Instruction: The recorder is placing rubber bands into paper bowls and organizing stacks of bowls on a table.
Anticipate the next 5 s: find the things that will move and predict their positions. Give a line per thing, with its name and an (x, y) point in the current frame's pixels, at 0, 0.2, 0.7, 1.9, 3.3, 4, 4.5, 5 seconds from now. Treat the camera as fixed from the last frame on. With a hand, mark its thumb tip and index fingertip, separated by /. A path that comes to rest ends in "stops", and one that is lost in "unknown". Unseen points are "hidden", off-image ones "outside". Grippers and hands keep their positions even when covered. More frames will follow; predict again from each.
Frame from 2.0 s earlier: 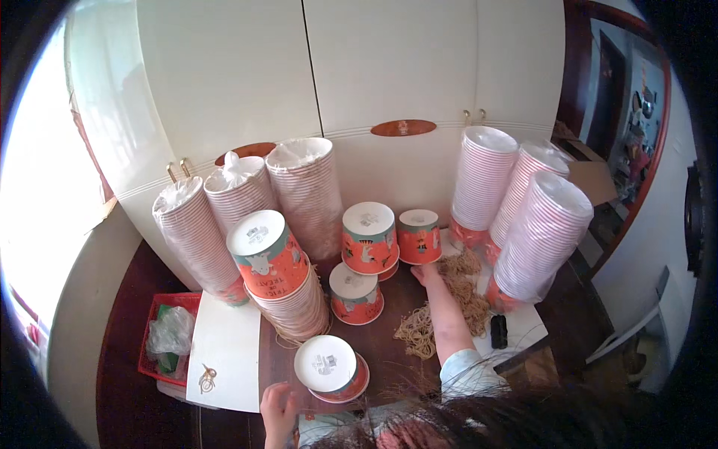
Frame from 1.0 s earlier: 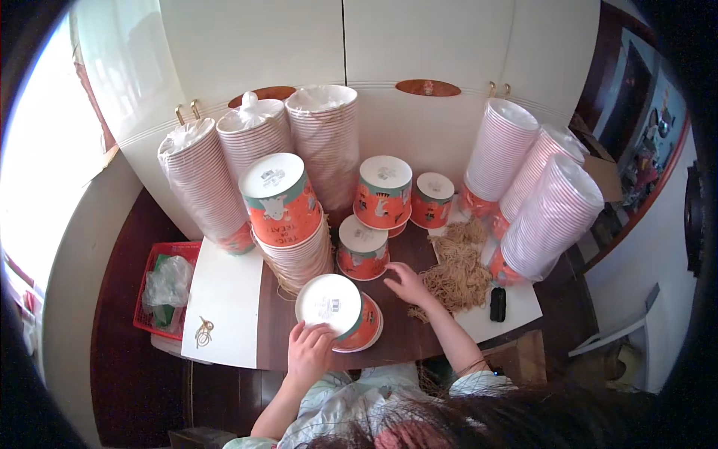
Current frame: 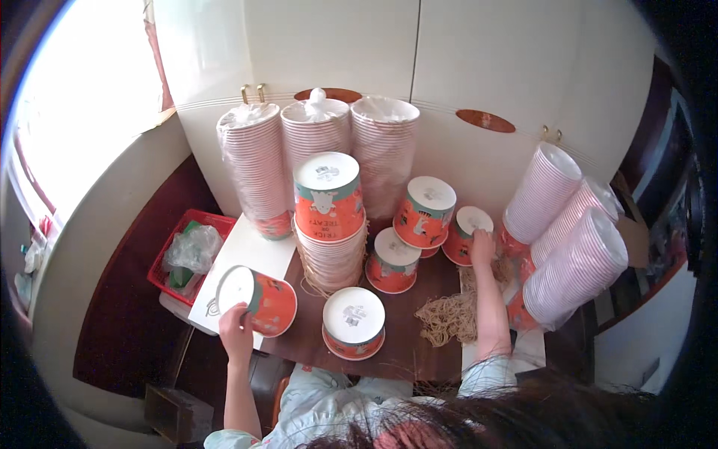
orange and teal paper bucket: (256, 301) (270, 296) (278, 304) (282, 297) (414, 233) stops
orange and teal paper bucket: (468, 235) (468, 241) (457, 266) (439, 260) (448, 258) stops
orange and teal paper bucket: (353, 322) (353, 322) (353, 322) (353, 322) (353, 322) (339, 317) (345, 319) (400, 227)
left hand: (247, 315)/(244, 310) (270, 312)/(267, 307) (273, 319)/(271, 315) (275, 322)/(274, 318) (384, 286)/(385, 263) (325, 335)/(318, 327) (328, 336)/(318, 331) (369, 260)/(364, 244)
right hand: (476, 238)/(475, 236) (479, 252)/(477, 250) (460, 276)/(459, 274) (451, 257)/(454, 240) (407, 326)/(421, 300) (389, 331)/(381, 325) (394, 331)/(387, 327) (432, 341)/(423, 332)

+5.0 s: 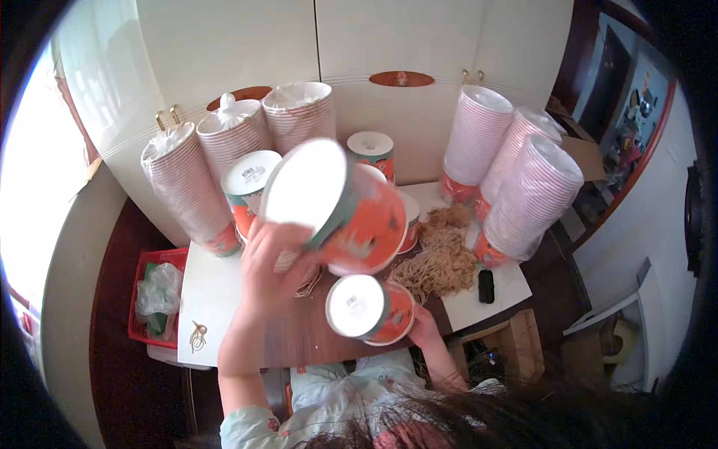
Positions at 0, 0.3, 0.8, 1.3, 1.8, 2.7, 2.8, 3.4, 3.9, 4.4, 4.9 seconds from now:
orange and teal paper bucket: (334, 208) (361, 133) (366, 144) stops
orange and teal paper bucket: (369, 309) (350, 335) (354, 325) (331, 314) (322, 311) (251, 319) (247, 321) (215, 304) stops
orange and teal paper bucket: hidden hidden hidden hidden (387, 310) (366, 339) (362, 338) (322, 325) (327, 328) (292, 346) (260, 338)
orange and teal paper bucket: hidden hidden hidden hidden hidden hidden hidden hidden (369, 311) (374, 283) (338, 306)
left hand: (313, 251)/(301, 236) (365, 141)/(363, 127) (359, 295)/(343, 275) (324, 341)/(310, 342) (298, 341)/(288, 337) (265, 335)/(260, 334) (260, 336)/(256, 335) (316, 351)/(304, 346) (311, 360)/(298, 359) (257, 368)/(263, 362) (232, 349)/(238, 338)
right hand: (410, 305)/(398, 299) (396, 323)/(382, 319) (400, 319)/(386, 313) (383, 314)/(376, 308) (411, 306)/(402, 300) (412, 322)/(399, 315) (408, 324)/(396, 315) (367, 324)/(360, 310) (387, 313)/(381, 300) (396, 307)/(385, 301) (354, 345)/(344, 340)

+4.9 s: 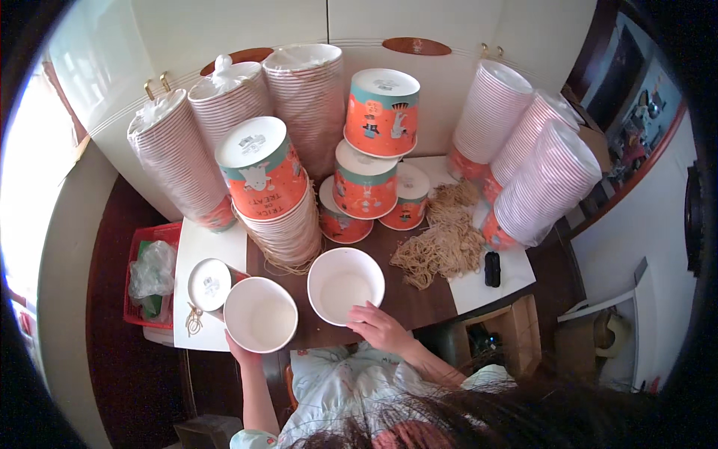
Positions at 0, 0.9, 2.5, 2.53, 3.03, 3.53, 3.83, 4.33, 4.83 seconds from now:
orange and teal paper bucket: (346, 286) (350, 289) (366, 300) (366, 300) (364, 302) (364, 303) (363, 300) (363, 295) (357, 284)
left hand: (231, 328)/(238, 316) (293, 329)/(285, 321) (332, 320)/(325, 308) (331, 321)/(325, 309) (328, 324)/(324, 312) stops
right hand: (362, 327)/(351, 322) (417, 278)/(418, 276) (351, 329)/(352, 328) (349, 329)/(351, 328) (345, 330)/(345, 329) (342, 331)/(345, 329) (341, 331)/(344, 329) (346, 330)/(344, 326) (349, 327)/(344, 316)

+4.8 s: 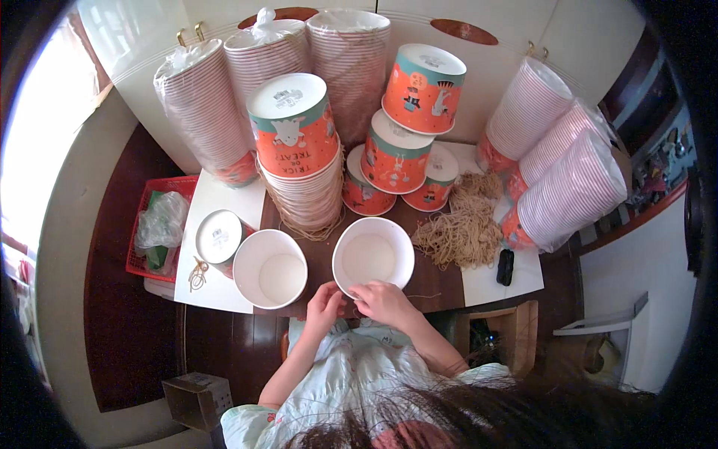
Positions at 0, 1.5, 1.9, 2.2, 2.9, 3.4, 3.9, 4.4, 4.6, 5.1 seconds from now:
piece of tan twine: (416, 295) (351, 285) (361, 273) (365, 278) (359, 278) (357, 284) (355, 280) (357, 282) (354, 281) (354, 277)
left hand: (340, 292)/(340, 284) (332, 277)/(331, 280) (359, 278)/(360, 267) (363, 281)/(362, 277) (354, 274)/(358, 277) (351, 273)/(349, 272) (350, 274)/(345, 263) (353, 287)/(348, 283) (351, 285)/(348, 282) (347, 278)/(347, 274)
right hand: (358, 302)/(354, 289) (369, 289)/(369, 285) (366, 277)/(367, 272) (373, 277)/(370, 274) (367, 279)/(366, 274) (361, 300)/(363, 296) (360, 281)/(360, 276) stops

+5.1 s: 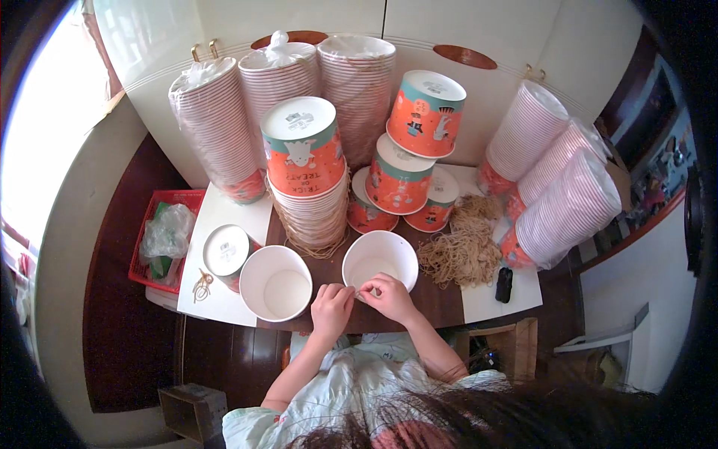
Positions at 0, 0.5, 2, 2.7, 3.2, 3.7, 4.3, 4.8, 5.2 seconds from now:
right hand: (362, 293)/(363, 289) (362, 292)/(363, 288) (365, 291)/(366, 288) (362, 295)/(362, 293) (362, 294)/(363, 292) (359, 293)/(361, 291) (365, 292)/(366, 292) (363, 294)/(365, 294) (365, 283)/(368, 273)

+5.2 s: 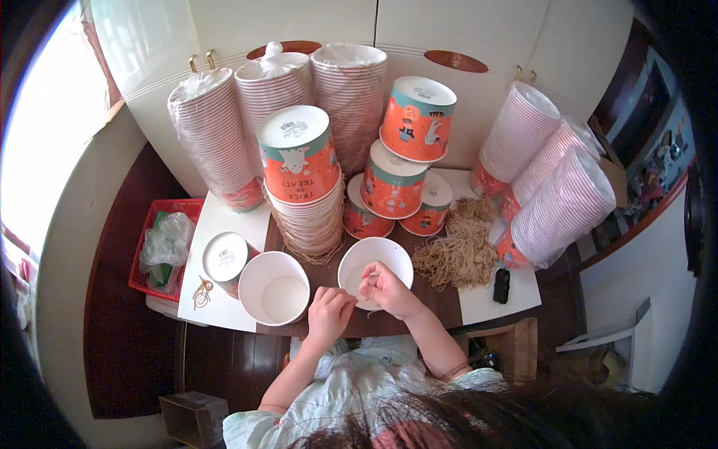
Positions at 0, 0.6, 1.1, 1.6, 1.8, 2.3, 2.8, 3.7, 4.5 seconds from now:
orange and teal paper bucket: (375, 273) (375, 273) (375, 273) (375, 273) (375, 273) (375, 273) (380, 274) (386, 281) (402, 294)
piece of tan twine: (366, 300) (376, 309) (378, 305) (381, 311) (375, 320) (367, 315) (370, 315) (438, 318) (374, 298)
left hand: (353, 302)/(350, 301) (355, 308)/(352, 303) (362, 310)/(359, 300) (363, 318)/(362, 314) (361, 320)/(361, 316) (363, 319)/(362, 316) (366, 319)/(364, 316) (379, 250)/(376, 239) (373, 315)/(364, 315)
right hand: (360, 286)/(364, 277) (375, 278)/(377, 268) (379, 275)/(383, 268) (386, 276)/(386, 272) (381, 300)/(384, 292) (371, 320)/(374, 312) (375, 310)/(377, 308) (501, 319)/(496, 317) (375, 292)/(375, 290)

